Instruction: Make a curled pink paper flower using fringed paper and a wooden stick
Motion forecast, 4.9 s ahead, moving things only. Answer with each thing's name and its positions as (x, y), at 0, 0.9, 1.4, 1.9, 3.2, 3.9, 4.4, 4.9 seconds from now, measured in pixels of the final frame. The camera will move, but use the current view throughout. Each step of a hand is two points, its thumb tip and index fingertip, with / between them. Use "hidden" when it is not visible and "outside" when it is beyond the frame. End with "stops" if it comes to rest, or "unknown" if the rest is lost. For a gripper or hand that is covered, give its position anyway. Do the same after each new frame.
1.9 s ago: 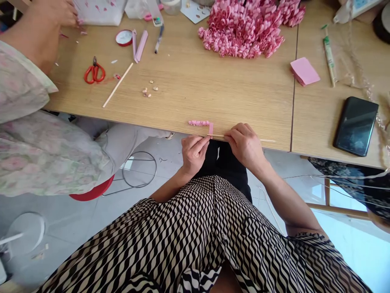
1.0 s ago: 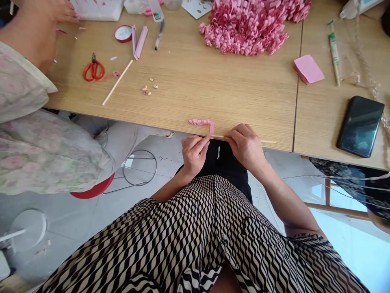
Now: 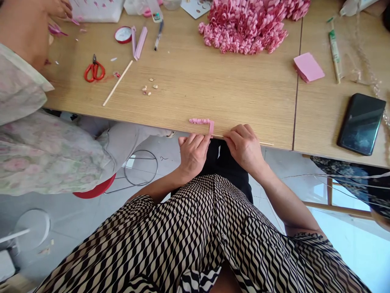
thin wooden stick: (236, 139) (239, 137) (237, 132) (238, 131) (238, 129) stops
left hand: (210, 139)/(214, 135) (211, 142)/(213, 131) (220, 139)/(215, 124) (219, 138)/(213, 122) (222, 135)/(216, 123) (221, 135)/(217, 123) (220, 135)/(216, 123) (206, 123)/(208, 118)
right hand: (227, 136)/(224, 140) (224, 132)/(220, 137) (230, 126)/(223, 128) (228, 128)/(222, 129) (233, 122)/(225, 122) (232, 122)/(224, 121) (230, 123)/(223, 122) (226, 125)/(222, 127)

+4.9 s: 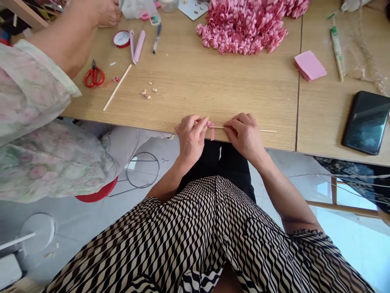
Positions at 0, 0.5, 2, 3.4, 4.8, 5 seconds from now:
left hand: (206, 125)/(209, 119) (209, 124)/(211, 123) (204, 131)/(205, 128) (195, 135)/(195, 127) (207, 140)/(210, 137) (207, 139)/(210, 135)
right hand: (227, 126)/(223, 127) (228, 125)/(225, 128) (232, 126)/(228, 130) (220, 129)/(216, 132) (223, 134)/(221, 138) (223, 134)/(221, 138)

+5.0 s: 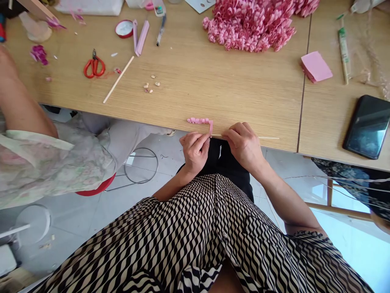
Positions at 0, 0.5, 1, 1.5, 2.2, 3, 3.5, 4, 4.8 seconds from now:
thin wooden stick: (241, 136) (240, 137) (238, 137) (239, 136) (239, 131) (240, 131) (238, 127) stops
left hand: (209, 137)/(212, 134) (209, 141)/(212, 134) (215, 136)/(213, 123) (214, 140)/(214, 129) (219, 138)/(216, 124) (221, 139)/(217, 127) stops
right hand: (225, 134)/(223, 137) (225, 135)/(223, 139) (225, 133)/(221, 135) (226, 132)/(221, 135) (229, 128)/(225, 129) (229, 126)/(225, 128) (242, 114)/(236, 112) (239, 115)/(235, 107) (242, 110)/(238, 105)

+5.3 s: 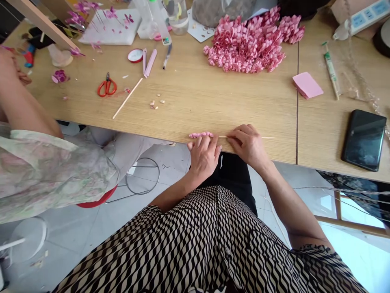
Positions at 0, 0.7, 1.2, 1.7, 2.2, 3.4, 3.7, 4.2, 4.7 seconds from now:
thin wooden stick: (239, 138) (240, 138) (240, 139) (240, 140) (244, 141) (241, 148) (241, 148) (240, 148) (242, 144)
left hand: (220, 149)/(217, 138) (208, 138)/(209, 132) (210, 136)/(211, 135) (211, 137)/(211, 137) (203, 138)/(203, 135) (210, 154)/(215, 150) (211, 153)/(215, 149) (212, 150)/(215, 148) (216, 151)/(216, 141)
right hand: (229, 138)/(226, 139) (229, 137)/(225, 139) (230, 136)/(226, 139) (230, 137)/(226, 140) (233, 139)/(228, 141) (230, 146)/(227, 149) (231, 145)/(227, 150) (245, 116)/(241, 110) (228, 144)/(225, 145)

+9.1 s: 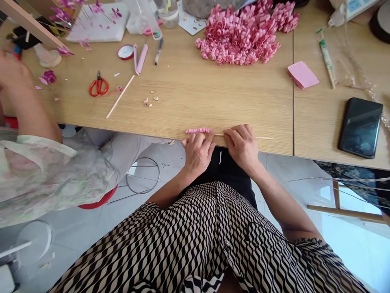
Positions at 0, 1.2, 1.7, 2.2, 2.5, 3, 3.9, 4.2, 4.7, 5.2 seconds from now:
thin wooden stick: (238, 136) (251, 129) (275, 107) (285, 98) (296, 108) stops
curled pink fringed paper strip: (198, 130) (203, 131) (210, 112) (243, 83) (248, 62) (240, 58) (240, 72) (240, 74) (240, 75) (238, 77)
left hand: (216, 142)/(214, 132) (206, 131)/(207, 131) (213, 109)/(215, 110) (257, 67)/(252, 76) (249, 62)/(250, 58) (228, 45)/(232, 63) (243, 67)/(240, 72) (243, 71)/(240, 72) (241, 68)/(239, 75) (241, 74)/(239, 77)
right hand: (226, 135)/(222, 135) (239, 128)/(235, 130) (265, 97)/(261, 95) (279, 81)/(272, 87) (256, 45)/(249, 67) (257, 54)/(252, 69) (243, 69)/(240, 77) (242, 70)/(240, 76) (243, 72)/(241, 79) (240, 75)/(239, 81)

